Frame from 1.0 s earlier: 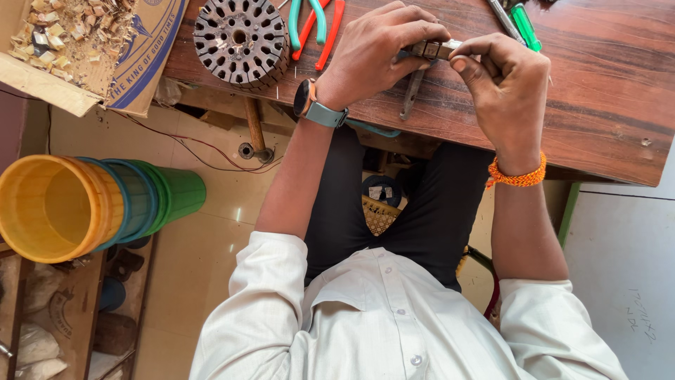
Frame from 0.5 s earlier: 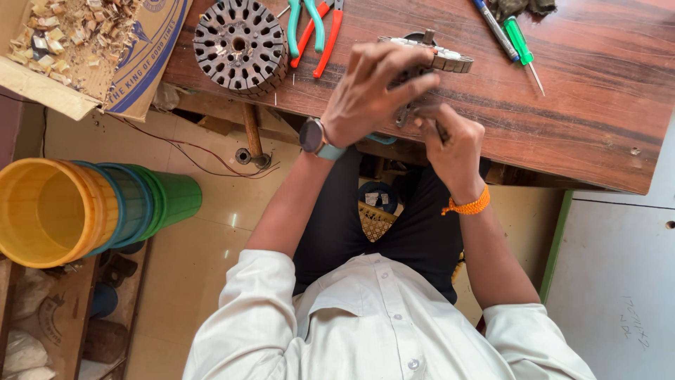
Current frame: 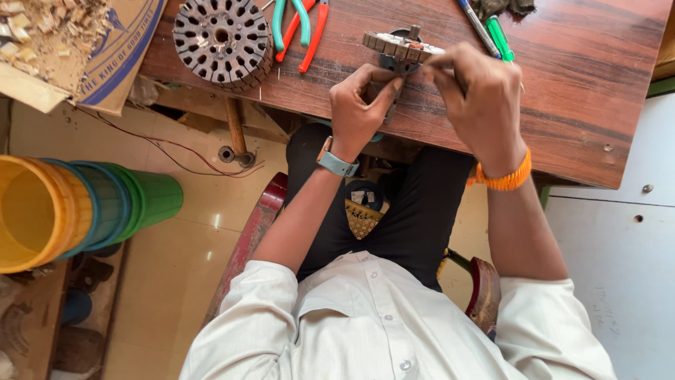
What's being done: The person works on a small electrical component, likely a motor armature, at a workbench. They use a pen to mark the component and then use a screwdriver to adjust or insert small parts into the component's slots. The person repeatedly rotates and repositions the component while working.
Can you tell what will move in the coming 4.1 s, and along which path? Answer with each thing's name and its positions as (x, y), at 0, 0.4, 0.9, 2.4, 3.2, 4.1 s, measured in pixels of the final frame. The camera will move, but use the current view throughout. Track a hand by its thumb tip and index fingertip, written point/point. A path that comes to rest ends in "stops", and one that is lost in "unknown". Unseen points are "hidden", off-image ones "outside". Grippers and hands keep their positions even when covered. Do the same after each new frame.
thin copper wire: hidden (421, 29) (435, 31) hidden (422, 26) (463, 28)
left hand: (397, 80)/(393, 77) (402, 71)/(399, 73) (409, 57)/(401, 46) (406, 103)/(408, 91) (410, 77)/(408, 76) (418, 65)/(418, 60)
right hand: (433, 63)/(437, 68) (438, 18)/(437, 18) (445, 11)/(450, 7) (417, 130)/(418, 121) (435, 10)/(433, 12) (477, 12)/(490, 17)

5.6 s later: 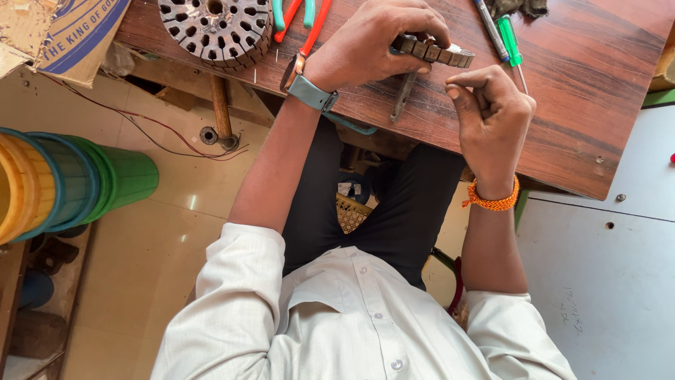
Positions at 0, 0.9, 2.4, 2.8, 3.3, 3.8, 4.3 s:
slotted metal motor stator with shaft: (430, 51) (424, 45) (423, 45) (434, 49) (433, 48) (422, 42) (420, 39)
thin copper wire: hidden hidden (449, 15) (476, 30) hidden hidden hidden
left hand: (426, 73)/(443, 40) (414, 107)/(421, 92) (416, 62)/(408, 49) (428, 64)/(447, 26) (424, 62)/(444, 28) (417, 85)/(414, 77) (417, 65)/(417, 66)
right hand: (451, 82)/(455, 85) (422, 131)/(425, 126) outside (497, 22)/(504, 25) (432, 89)/(433, 89) (447, 104)/(452, 103) (452, 14)/(456, 21)

